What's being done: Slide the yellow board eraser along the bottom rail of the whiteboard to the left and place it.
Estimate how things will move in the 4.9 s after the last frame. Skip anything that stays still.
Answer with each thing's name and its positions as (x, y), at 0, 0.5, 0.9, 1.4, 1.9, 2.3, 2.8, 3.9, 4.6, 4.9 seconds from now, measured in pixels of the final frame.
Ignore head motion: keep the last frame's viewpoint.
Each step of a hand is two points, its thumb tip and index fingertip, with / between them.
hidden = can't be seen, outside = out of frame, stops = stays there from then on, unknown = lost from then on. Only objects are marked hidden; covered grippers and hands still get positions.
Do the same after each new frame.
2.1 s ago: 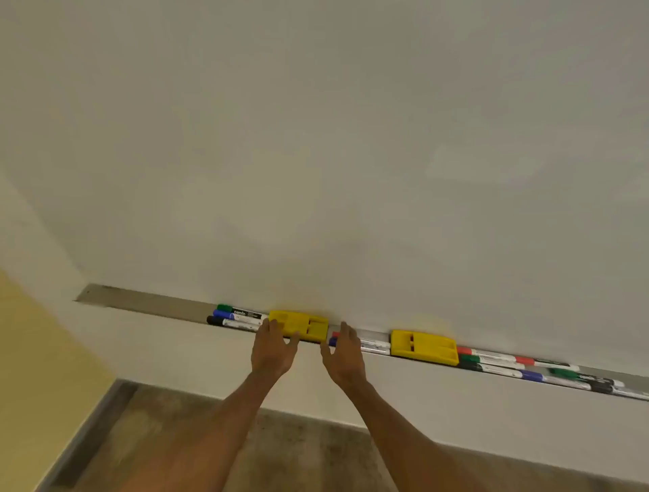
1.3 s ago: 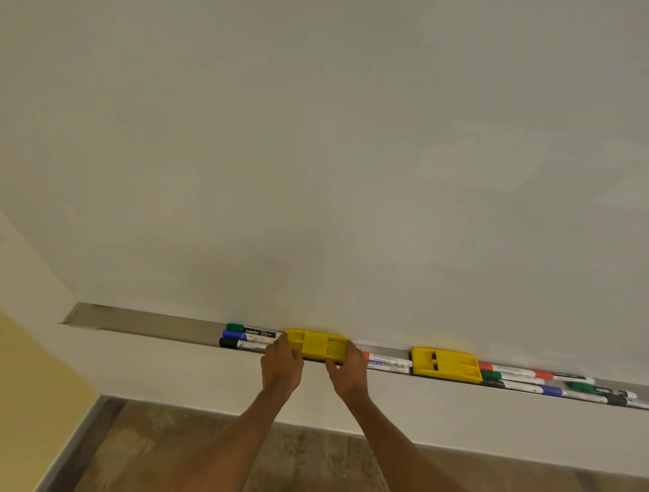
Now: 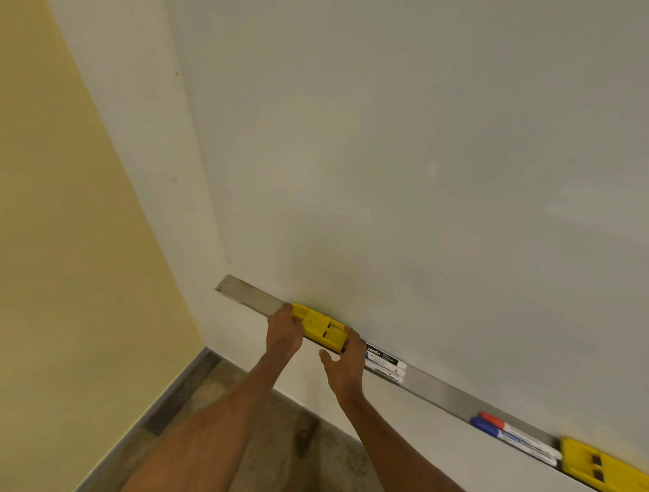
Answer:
yellow board eraser: (319, 328) (308, 320) (296, 314) (275, 306) stops
yellow board eraser: (606, 469) (606, 469) (606, 469) (606, 469) (606, 469) (606, 469) (606, 469) (591, 465) (536, 435) (441, 386)
left hand: (291, 315)/(292, 311) (283, 309)/(280, 309) (280, 315)/(269, 297) (264, 318)/(250, 299) (286, 318)/(274, 303) (366, 345)/(348, 319) (506, 445)/(468, 398) (588, 478)/(573, 443) (518, 437)/(514, 411) (420, 385)/(412, 365)
right hand: (320, 351)/(346, 330) (306, 340)/(323, 326) (297, 336)/(309, 327) (284, 332)/(289, 320) (303, 333)/(309, 319) (361, 375)/(370, 354) (514, 456)/(503, 441) outside (555, 470)/(600, 453) (452, 423)/(485, 398)

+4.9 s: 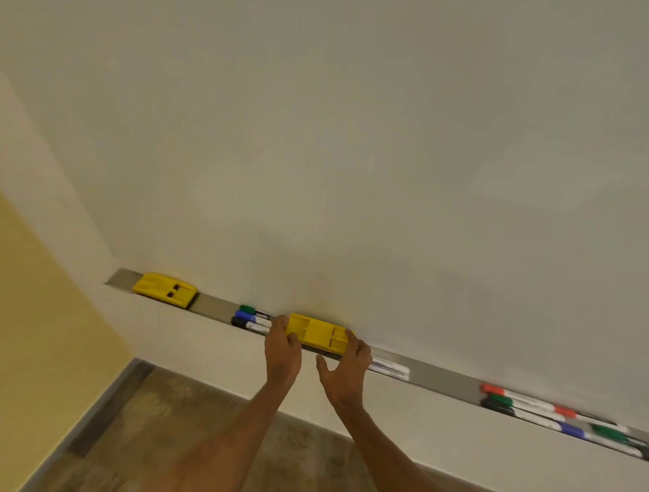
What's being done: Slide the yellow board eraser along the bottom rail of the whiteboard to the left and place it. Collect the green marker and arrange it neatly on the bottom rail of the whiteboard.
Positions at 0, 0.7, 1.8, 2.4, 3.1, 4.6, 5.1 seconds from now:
yellow board eraser: (317, 334) (216, 305) (226, 309) (222, 306) stops
green-capped marker: (260, 313) (260, 313) (260, 313) (260, 313) hidden (357, 345) (357, 346)
blue-capped marker: (258, 320) (258, 320) (258, 320) (258, 320) (276, 325) (357, 352) (355, 354)
black-capped marker: (255, 327) (255, 327) (255, 327) (255, 327) (274, 333) (357, 361) (360, 365)
left hand: (289, 333)/(286, 318) (179, 305)/(180, 295) (193, 306)/(194, 297) (199, 311)/(195, 295) (256, 329)/(261, 311) (338, 354)/(338, 344) (353, 360)/(353, 354)
right hand: (316, 359)/(347, 335) (203, 324)/(235, 297) (217, 326)/(244, 306) (211, 325)/(238, 304) (270, 340)/(266, 324) (365, 367)/(369, 348) (369, 365)/(371, 349)

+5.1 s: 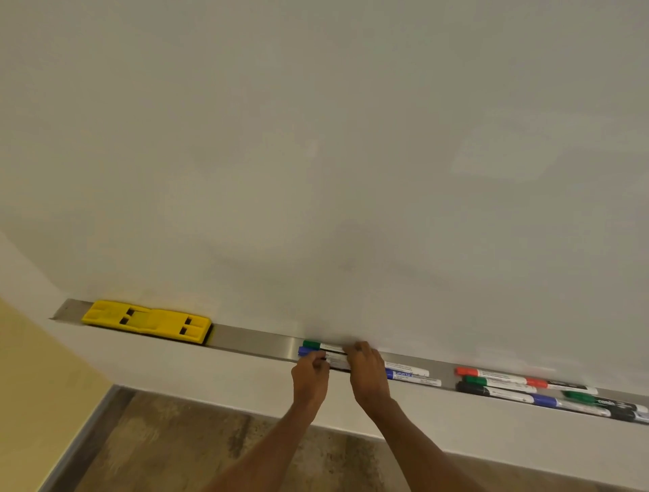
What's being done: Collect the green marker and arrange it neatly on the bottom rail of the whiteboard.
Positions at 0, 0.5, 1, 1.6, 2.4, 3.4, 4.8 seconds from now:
green-capped marker: (329, 347) (334, 347) (352, 361) (439, 383) (458, 392) (447, 393) (500, 392)
green-capped marker: (500, 384) (500, 384) (500, 384) (500, 384) (490, 384) (462, 380) (493, 384)
left hand: (324, 363)/(325, 356) (323, 357)/(325, 358) (358, 358)/(355, 355) (442, 377)/(440, 374) (462, 383)/(457, 381) (453, 385)/(449, 383) (503, 385)/(496, 382)
right hand: (341, 365)/(342, 349) (366, 355)/(359, 347) (387, 369)/(380, 364) (515, 394)/(503, 378) (518, 402)/(503, 378) (481, 384)/(470, 369) (633, 416)/(608, 396)

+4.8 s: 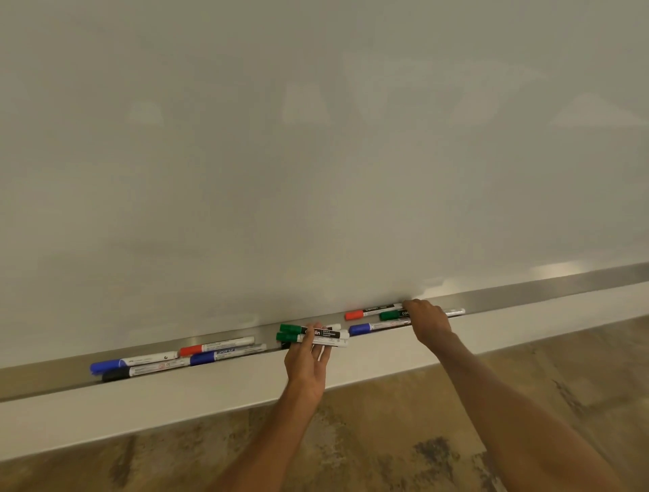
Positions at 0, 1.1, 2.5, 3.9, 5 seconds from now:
green-capped marker: (311, 339) (308, 343) (80, 385) (2, 395) outside
green-capped marker: (312, 331) (311, 336) (77, 376) outside outside
green-capped marker: (402, 314) (404, 314) (88, 362) (12, 370) outside
left hand: (316, 330)/(313, 328) (311, 333)/(309, 330) (91, 369)/(95, 364) outside outside
right hand: (422, 318)/(408, 307) (423, 314)/(409, 306) (102, 357)/(96, 350) (42, 370)/(55, 362) (32, 378)/(44, 368)

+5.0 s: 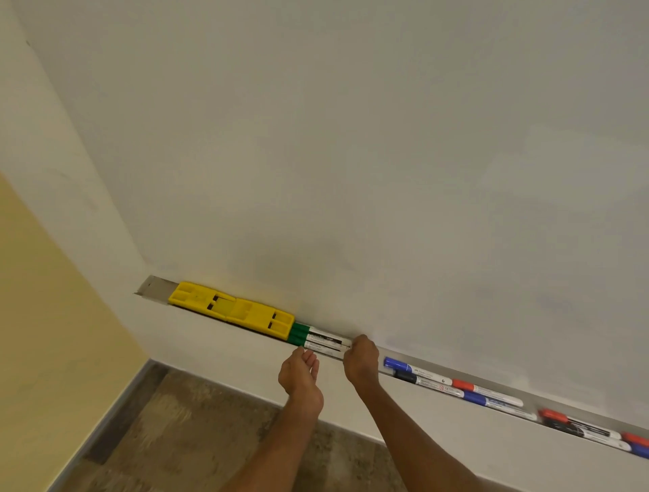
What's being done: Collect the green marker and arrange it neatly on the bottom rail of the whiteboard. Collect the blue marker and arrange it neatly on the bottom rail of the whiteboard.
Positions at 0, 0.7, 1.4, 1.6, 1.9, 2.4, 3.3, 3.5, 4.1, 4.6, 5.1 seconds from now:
blue-capped marker: (417, 371) (424, 374) (477, 387) (486, 389) (502, 410) (504, 423) (539, 425) (553, 430) (576, 438) (565, 435) (533, 421)
blue-capped marker: (500, 407) (500, 407) (500, 407) (500, 407) (500, 407) (526, 415) (533, 412) (545, 418) (566, 428) (557, 425) (526, 409)
blue-capped marker: (640, 450) (640, 450) (640, 450) (640, 450) (640, 450) (640, 450) (640, 450) (640, 450) (648, 455) outside (505, 389)
left hand: (303, 350)/(308, 353) (382, 369)/(383, 370) (463, 393)/(459, 392) (491, 394)/(486, 392) (504, 401)/(497, 395) (508, 416)/(502, 409) (557, 421)/(539, 411) (568, 426)/(549, 414) (586, 431)/(582, 425) (577, 427)/(571, 420) (549, 413)/(530, 402)
right hand: (351, 349)/(354, 344) (429, 385)/(425, 368) (492, 389)/(483, 381) (501, 393)/(491, 387) (541, 405)/(532, 406) (562, 422)/(546, 412) (565, 420)/(554, 415) (582, 426)/(569, 418) outside outside (550, 400)/(539, 395)

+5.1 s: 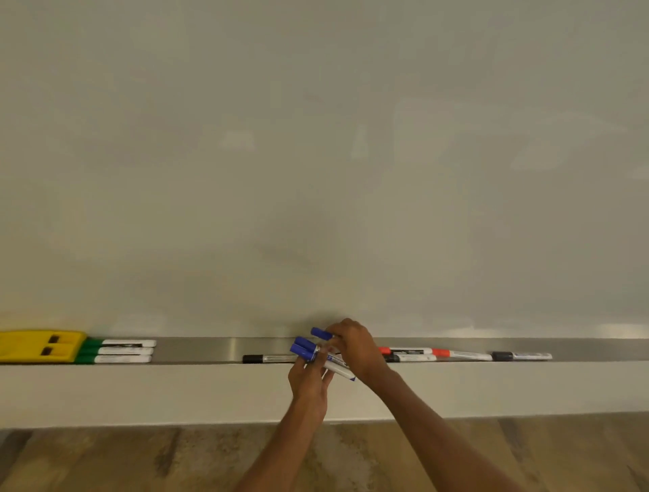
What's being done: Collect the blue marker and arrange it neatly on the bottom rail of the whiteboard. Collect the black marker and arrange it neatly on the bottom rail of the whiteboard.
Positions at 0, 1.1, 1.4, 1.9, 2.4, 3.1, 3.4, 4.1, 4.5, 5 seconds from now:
blue-capped marker: (322, 362) (181, 358) (173, 359) (187, 357) (188, 358) (190, 358) (190, 359) (182, 359) stops
blue-capped marker: (324, 353) (167, 350) (160, 351) (177, 350) (181, 350) stops
blue-capped marker: (334, 339) (183, 340) (175, 342) (189, 341) stops
black-capped marker: (272, 359) (272, 359) (272, 359) (272, 359) (272, 359) (272, 359) (272, 359) (269, 360) (290, 343) (344, 356)
left hand: (328, 351)/(321, 345) (182, 343)/(179, 346) (171, 346)/(171, 350) (161, 347)/(163, 353) (120, 367)/(133, 364) (122, 359)/(136, 359) (127, 359)/(140, 359) (212, 352)/(221, 352) (266, 353)/(265, 355) (341, 347)/(350, 347)
right hand: (331, 339)/(327, 337) (212, 337)/(213, 334) (201, 343)/(202, 340) (212, 345)/(221, 341) (215, 346)/(218, 343) (225, 353)/(226, 350) (225, 354)/(222, 352) (279, 358)/(272, 351) (300, 340)/(290, 338) (387, 346)/(381, 345)

